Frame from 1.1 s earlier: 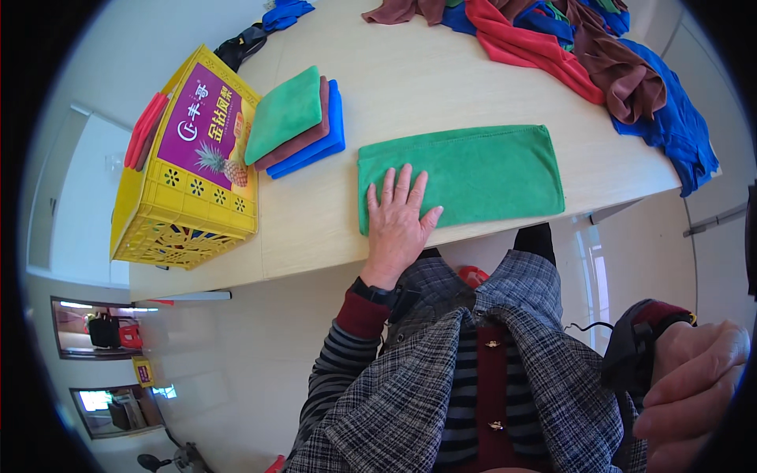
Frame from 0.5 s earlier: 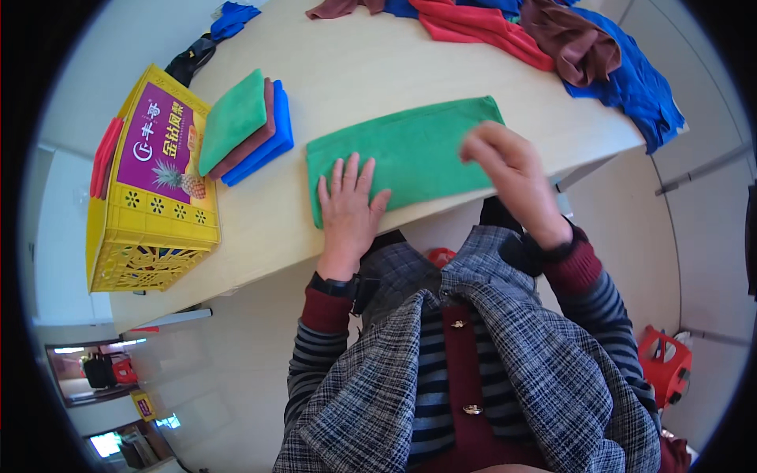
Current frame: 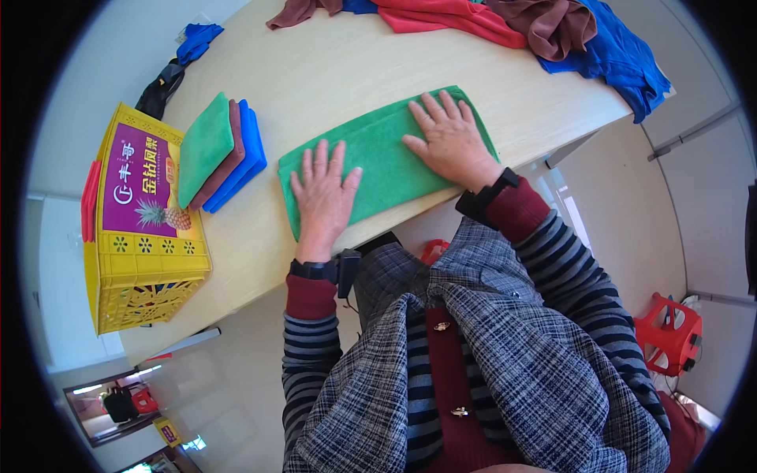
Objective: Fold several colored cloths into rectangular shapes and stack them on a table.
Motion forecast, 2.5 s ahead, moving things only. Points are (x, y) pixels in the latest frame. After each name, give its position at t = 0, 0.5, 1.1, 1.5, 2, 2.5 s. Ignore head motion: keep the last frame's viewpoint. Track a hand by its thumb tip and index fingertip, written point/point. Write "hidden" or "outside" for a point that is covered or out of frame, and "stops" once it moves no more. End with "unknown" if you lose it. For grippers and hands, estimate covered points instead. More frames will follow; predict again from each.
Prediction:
left hand: (357, 173)/(337, 146) (299, 199)/(276, 187) (304, 229)/(295, 236) (307, 206)/(291, 215) (296, 191)/(300, 178) (357, 118)/(355, 117)
right hand: (408, 140)/(414, 103) (446, 125)/(454, 90) (431, 152)/(434, 114) (410, 162)/(416, 119) (374, 216)/(384, 151) (367, 233)/(368, 181)

